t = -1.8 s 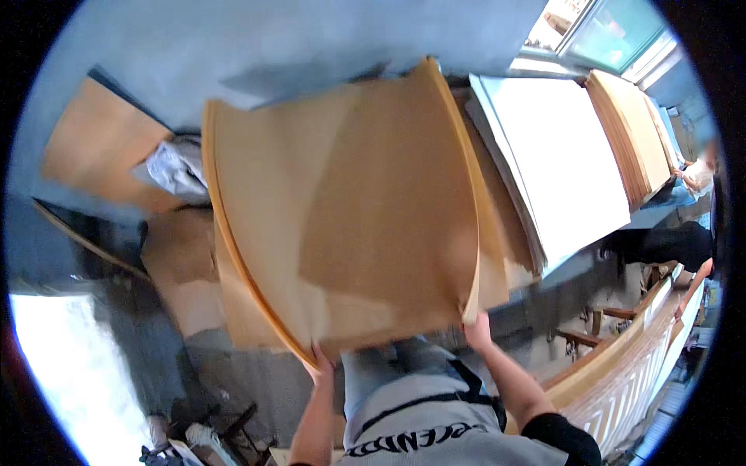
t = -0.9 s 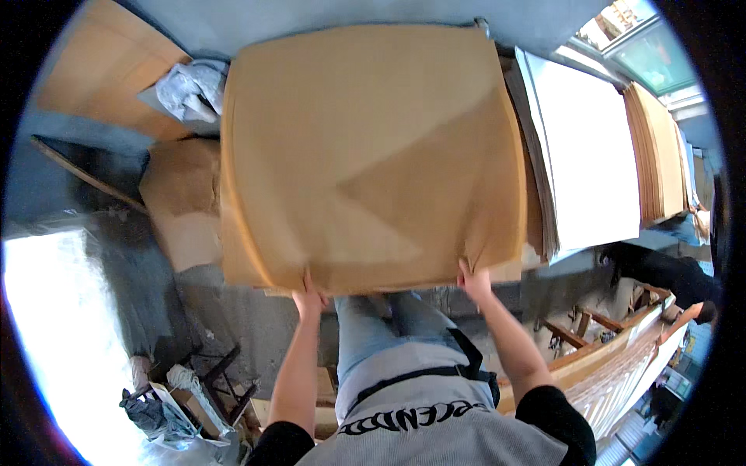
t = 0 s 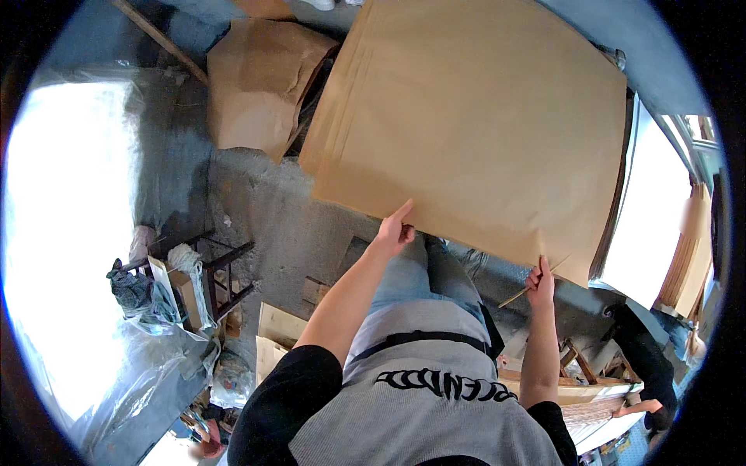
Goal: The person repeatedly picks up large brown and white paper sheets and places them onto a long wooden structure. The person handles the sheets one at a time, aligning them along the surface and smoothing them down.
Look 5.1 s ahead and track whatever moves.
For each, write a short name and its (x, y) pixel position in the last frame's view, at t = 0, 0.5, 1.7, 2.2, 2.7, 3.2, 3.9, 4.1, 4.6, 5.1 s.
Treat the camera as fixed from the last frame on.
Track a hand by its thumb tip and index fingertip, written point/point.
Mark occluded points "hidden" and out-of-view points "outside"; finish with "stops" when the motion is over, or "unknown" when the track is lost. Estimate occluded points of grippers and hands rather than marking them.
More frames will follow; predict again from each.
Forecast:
thin wooden stick: (535, 282) (510, 285) (591, 270) (601, 291) (618, 304) (609, 322) (612, 316) (614, 266) (594, 331) (589, 303)
large white paper sheet: (647, 210) (647, 210) (647, 210) (647, 210) (647, 210) (647, 210) (647, 210) (647, 210) (647, 210) (640, 227)
left hand: (409, 203)/(411, 211) (401, 199)/(404, 207) (362, 200)/(364, 210) (369, 202)/(370, 211) (365, 205)/(366, 213) (364, 208)/(366, 215) (356, 208)/(358, 213) (350, 205)/(350, 211) (359, 206)/(361, 212) (364, 206)/(366, 214)
right hand: (546, 257)/(541, 267) (531, 264)/(526, 267) (586, 268)/(587, 269) (607, 260)/(605, 262) (615, 282)/(612, 274) (603, 308)/(600, 303) (608, 297)/(606, 292) (614, 251)/(612, 238) (594, 316)/(594, 315) (589, 290)/(587, 291)

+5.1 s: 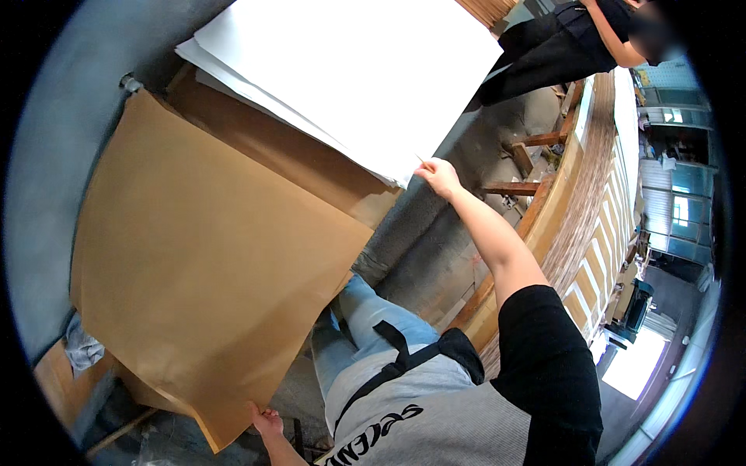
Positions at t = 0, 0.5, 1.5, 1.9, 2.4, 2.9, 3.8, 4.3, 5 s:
thin wooden stick: (437, 175) (412, 209) (263, 391) (360, 288) (359, 242) (389, 240) (398, 238) (406, 252) (380, 275)
bunch of large brown paper sheets: (204, 262) (202, 262) (193, 305) (212, 291) (208, 312) (220, 316) (223, 314) (214, 303) (204, 292)
large white paper sheet: (356, 64) (312, 60) (155, 373) (180, 321) (186, 320) (204, 335) (211, 334) (205, 332) (197, 326)
left hand: (248, 403)/(255, 401) (265, 385)/(271, 384) (264, 376)/(270, 371) (270, 375)/(277, 373) (272, 384)/(276, 379) (259, 403)/(267, 397) (259, 401)/(264, 398) (262, 401)/(267, 401) (258, 412)/(264, 411)
right hand: (418, 173)/(421, 172) (409, 141)/(406, 150) (263, 407)/(257, 398) (324, 259)/(326, 255) (326, 212)/(334, 218) (362, 219)/(370, 223) (370, 218)/(379, 225) (374, 225)/(379, 229) (354, 262)/(358, 267)

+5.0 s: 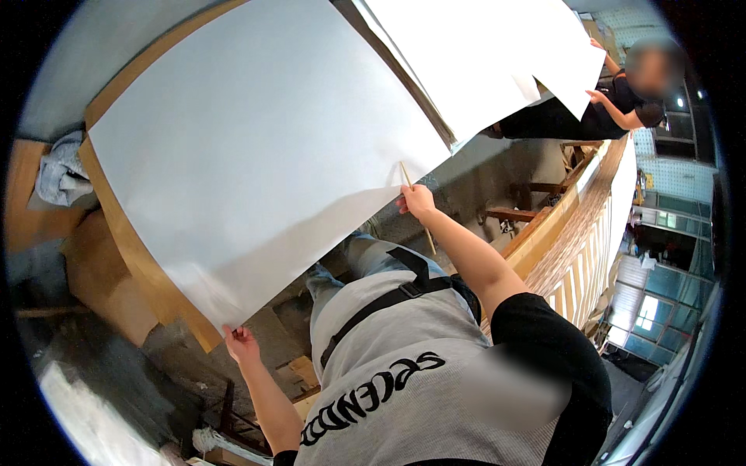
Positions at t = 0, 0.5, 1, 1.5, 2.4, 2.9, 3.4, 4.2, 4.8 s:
thin wooden stick: (418, 207) (414, 216) (411, 219) (406, 199) (563, 278) outside outside (325, 390) (315, 396)
bunch of large brown paper sheets: (251, 157) (246, 165) (249, 162) (259, 162) (571, 203) (648, 398) outside (456, 389) (458, 384)
large white paper sheet: (262, 151) (258, 160) (261, 159) (271, 159) (594, 231) hidden hidden (449, 400) (453, 395)
right hand: (402, 188)/(401, 196) (396, 199)/(396, 211) (395, 202)/(397, 211) (388, 194)/(397, 209) (565, 275)/(558, 275) outside outside (330, 403)/(332, 398) (324, 406)/(325, 401)

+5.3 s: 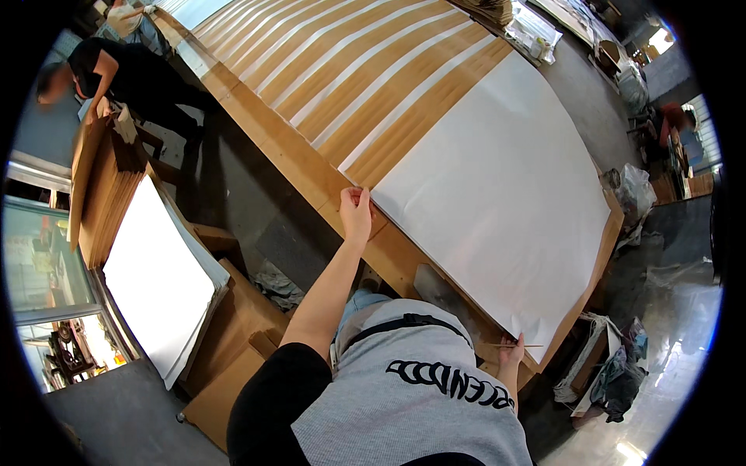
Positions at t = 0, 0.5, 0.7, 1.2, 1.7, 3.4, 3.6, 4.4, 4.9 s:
thin wooden stick: (511, 345) (508, 344) (507, 345) (505, 353) (497, 350) (500, 353) (499, 355) (456, 254) (527, 320)
bunch of large brown paper sheets: (484, 192) (483, 191) (486, 192) (482, 191) (501, 208) (487, 197) stops
large white paper sheet: (501, 196) (500, 195) (501, 194) (498, 197) (508, 220) (501, 208) (503, 208) (506, 201) (496, 209)
left hand: (365, 189)/(363, 192) (361, 183)/(362, 189) (361, 184)/(362, 190) (357, 184)/(358, 190) (348, 177)/(349, 181) (377, 202)/(371, 212) (379, 206)/(379, 210) (388, 216)/(390, 217) (379, 213)/(374, 218)
right hand: (522, 334)/(517, 331) (522, 334)/(517, 330) (522, 335)/(517, 331) (520, 338)/(516, 333) (516, 334)/(507, 333) (511, 336)/(503, 334) (505, 334)/(496, 336) (435, 238)/(428, 228) (519, 304)/(518, 295)

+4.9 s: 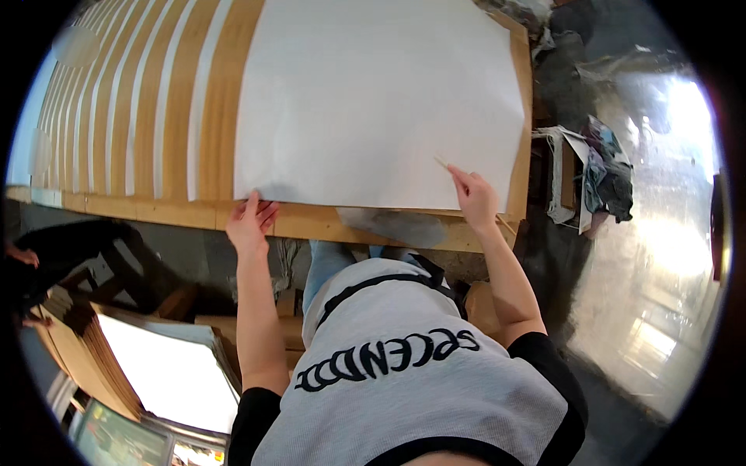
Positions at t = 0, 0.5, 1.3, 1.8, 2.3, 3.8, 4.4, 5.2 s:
thin wooden stick: (476, 195) (476, 203) (361, 338) (409, 396) (396, 407) (401, 408) (415, 393) (383, 385)
bunch of large brown paper sheets: (356, 99) (371, 79) hidden hidden hidden hidden hidden hidden
large white paper sheet: (373, 101) (535, 244) stops
left hand: (257, 194)/(257, 200) (271, 208)/(274, 208) (404, 349)/(402, 345) (455, 356)/(454, 358) (491, 302)/(490, 303) (480, 336)/(477, 337) (458, 333)/(449, 344) (449, 372)/(447, 371)
right hand: (457, 182)/(451, 174) (461, 193)/(458, 186) (364, 337)/(361, 332) (416, 394)/(420, 392) (408, 400)/(411, 397) (411, 404)/(414, 401) (422, 391)/(428, 389) (388, 385)/(385, 385)

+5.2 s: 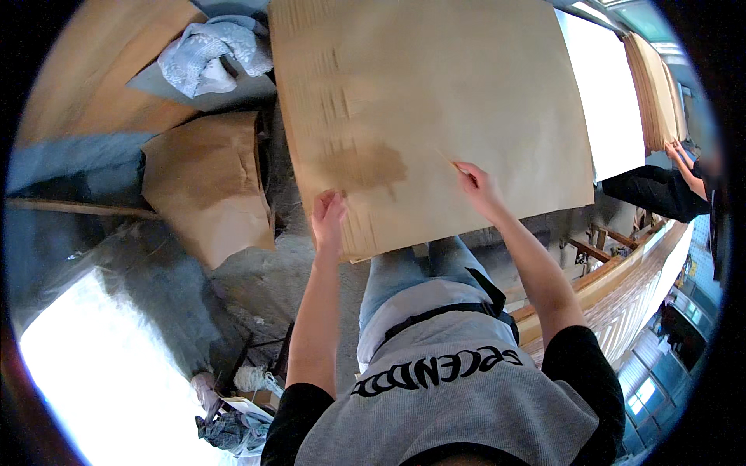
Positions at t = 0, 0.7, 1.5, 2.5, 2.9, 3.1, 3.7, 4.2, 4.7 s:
thin wooden stick: (470, 178) (503, 236) hidden (555, 212) (540, 209) (514, 213) (427, 226) (414, 198) (448, 218)
bunch of large brown paper sheets: (449, 116) (457, 131) (435, 102) (433, 112) (435, 119) (430, 118) (429, 117) (425, 106) (434, 101)
left hand: (336, 197)/(334, 191) (422, 237)/(420, 228) (416, 231)/(412, 232) (418, 219)/(423, 224) (423, 214)/(429, 217) (426, 211)/(431, 215) (438, 207)/(442, 208) (440, 212)/(446, 217) (431, 220)/(434, 221)
right hand: (460, 176)/(457, 166) (492, 246)/(486, 245) (535, 210)/(533, 212) (546, 195)/(547, 204) (517, 206)/(521, 209) (464, 199)/(464, 196) (407, 238)/(408, 237) (395, 203)/(396, 202) (425, 220)/(428, 215)

